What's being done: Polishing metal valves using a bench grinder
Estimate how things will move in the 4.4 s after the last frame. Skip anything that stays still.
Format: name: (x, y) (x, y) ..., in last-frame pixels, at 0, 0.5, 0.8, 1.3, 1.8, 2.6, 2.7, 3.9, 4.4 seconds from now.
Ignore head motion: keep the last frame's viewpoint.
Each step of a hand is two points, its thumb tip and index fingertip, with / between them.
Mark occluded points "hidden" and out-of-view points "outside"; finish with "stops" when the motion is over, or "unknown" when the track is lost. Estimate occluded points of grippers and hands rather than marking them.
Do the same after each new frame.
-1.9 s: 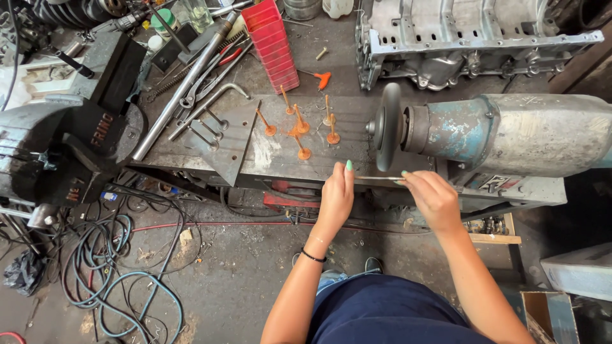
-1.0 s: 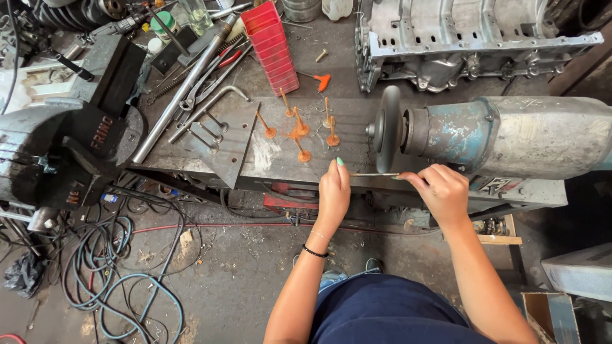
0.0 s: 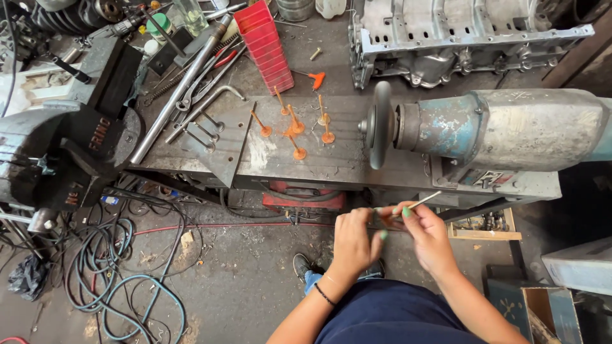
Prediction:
metal engine valve: (409, 206) (385, 210) (391, 199) (390, 194) (396, 185) (398, 179) stops
left hand: (385, 234)/(374, 212) (385, 210)/(384, 206) (395, 201)/(400, 195) (392, 191)/(398, 190) (405, 185)/(408, 179) (405, 176)/(409, 171) (404, 176)/(406, 173) (403, 169)/(403, 174) (401, 167)/(399, 175)
right hand: (401, 210)/(391, 212) (393, 240)/(396, 217) (398, 224)/(392, 218) (395, 214)/(388, 213) (410, 197)/(411, 195) (414, 185)/(416, 187) (413, 187)/(414, 190) (413, 188)/(414, 185) (411, 182)/(408, 187)

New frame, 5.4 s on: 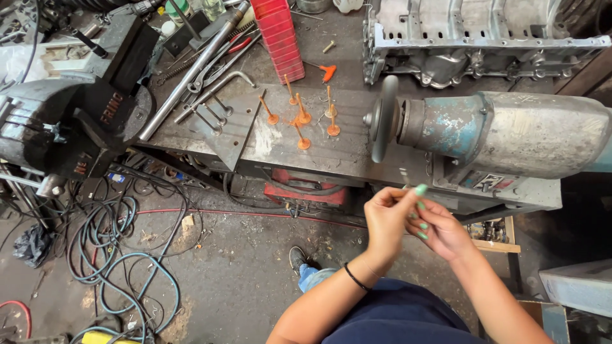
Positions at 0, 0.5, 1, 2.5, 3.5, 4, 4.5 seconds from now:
metal engine valve: (412, 191) (389, 186) (387, 193) (385, 162) (390, 165) (387, 164) (385, 170)
left hand: (422, 191)/(414, 195) (395, 183)/(393, 189) (364, 185)/(363, 196) (352, 154)/(352, 171) (357, 161)/(359, 174) (354, 160)/(356, 175) (354, 164)/(353, 180)
right hand: (419, 207)/(409, 206) (396, 199)/(391, 202) (404, 200)/(400, 196) (408, 171)/(412, 157) (413, 172)/(418, 156) (409, 170)/(414, 155) (407, 174)/(410, 162)

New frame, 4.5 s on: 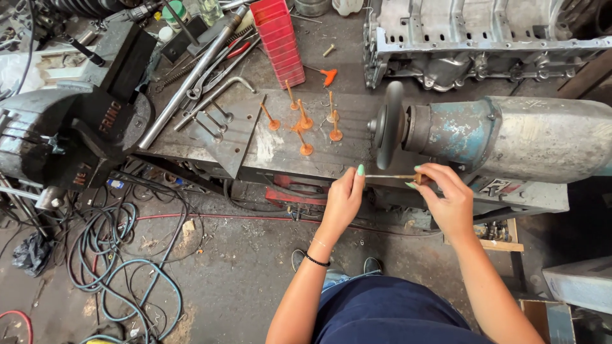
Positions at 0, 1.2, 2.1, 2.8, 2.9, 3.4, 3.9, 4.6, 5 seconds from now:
metal engine valve: (392, 177) (394, 171) (390, 176) (387, 170) (387, 170) (378, 170) (389, 178) (384, 174) (384, 173)
left hand: (360, 171)/(359, 187) (362, 166)/(365, 179) (360, 172)/(363, 178) (358, 169)/(364, 176) (356, 169)/(362, 176) (348, 167)/(355, 175) (361, 175)/(364, 186) (354, 170)/(353, 184) (355, 169)/(354, 184)
right hand: (415, 181)/(418, 169) (416, 176)/(423, 161) (409, 186)/(418, 169) (410, 175)/(416, 162) (408, 175)/(414, 162) (399, 175)/(405, 162) (416, 183)/(417, 169) (409, 182)/(411, 168) (410, 178)/(413, 168)

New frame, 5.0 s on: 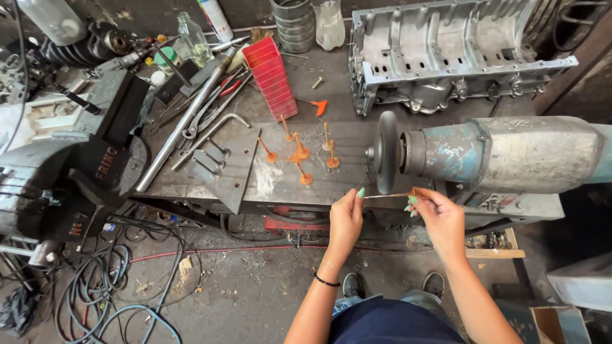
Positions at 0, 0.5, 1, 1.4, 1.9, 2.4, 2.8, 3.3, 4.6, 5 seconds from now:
metal engine valve: (388, 196) (382, 193) (377, 193) (373, 193) (375, 194) (389, 195) (390, 193) (386, 194) stops
left hand: (359, 194)/(360, 209) (354, 189)/(354, 206) (350, 189)/(352, 206) (345, 188)/(347, 207) (349, 190)/(351, 206) (361, 194)/(366, 199) (364, 193)/(369, 201) (360, 193)/(364, 204) (364, 198)/(367, 196) (361, 198)/(365, 197)
right hand: (414, 199)/(415, 188) (407, 195)/(409, 186) (403, 196)/(421, 189) (398, 195)/(418, 195) (401, 202)/(417, 189) (411, 208)/(416, 187) (414, 197)/(418, 187) (411, 196)/(428, 192) (407, 199)/(408, 192) (408, 200)/(415, 204)

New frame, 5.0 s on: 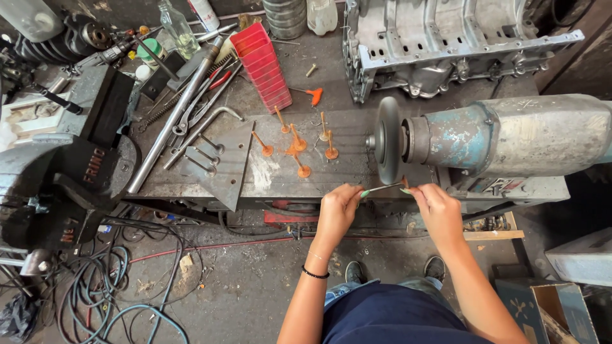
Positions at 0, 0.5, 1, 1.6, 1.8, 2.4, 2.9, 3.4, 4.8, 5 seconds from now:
metal engine valve: (383, 187) (379, 188) (376, 189) (376, 192) (383, 201) (383, 189) (376, 189) (373, 189) (380, 188) (383, 187)
left hand: (362, 192)/(366, 191) (359, 194)/(362, 196) (356, 195)/(361, 198) (356, 198)/(360, 201) (363, 207)/(367, 204) (363, 198)/(366, 191) (355, 197)/(360, 191) (353, 197)/(357, 191) (364, 193)/(366, 189) (367, 193)/(369, 189)
right hand: (410, 191)/(417, 195) (403, 188)/(410, 194) (402, 190)/(407, 194) (401, 193)/(406, 198) (406, 200)/(408, 199) (409, 191)/(407, 188) (401, 191)/(402, 192) (400, 193)/(400, 194) (402, 189)/(408, 195) (406, 187)/(413, 194)

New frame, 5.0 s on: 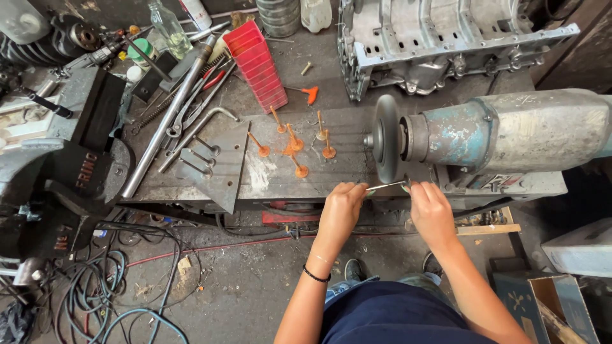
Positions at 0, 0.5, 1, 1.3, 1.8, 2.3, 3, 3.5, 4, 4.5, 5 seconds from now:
metal engine valve: (383, 186) (373, 190) (394, 203) (386, 188) (382, 187) (374, 193) (390, 186) (377, 189) (386, 205) (379, 193) (388, 200)
left hand: (368, 193)/(369, 189) (357, 196)/(359, 192) (373, 211)/(378, 204) (369, 196)/(372, 191) (366, 195)/(368, 190) (357, 201)/(360, 197) (372, 193)/(370, 187) (361, 197)/(359, 192) (371, 217)/(373, 208) (361, 202)/(358, 213) (369, 207)/(371, 202)
right hand: (407, 186)/(413, 193) (397, 191)/(401, 195) (417, 200)/(416, 192) (409, 189)/(413, 186) (407, 188)/(409, 187) (397, 194)/(399, 194) (412, 186)/(415, 187) (402, 188)/(404, 191) (410, 202)/(411, 207) (407, 191)/(402, 190) (406, 204)/(412, 198)

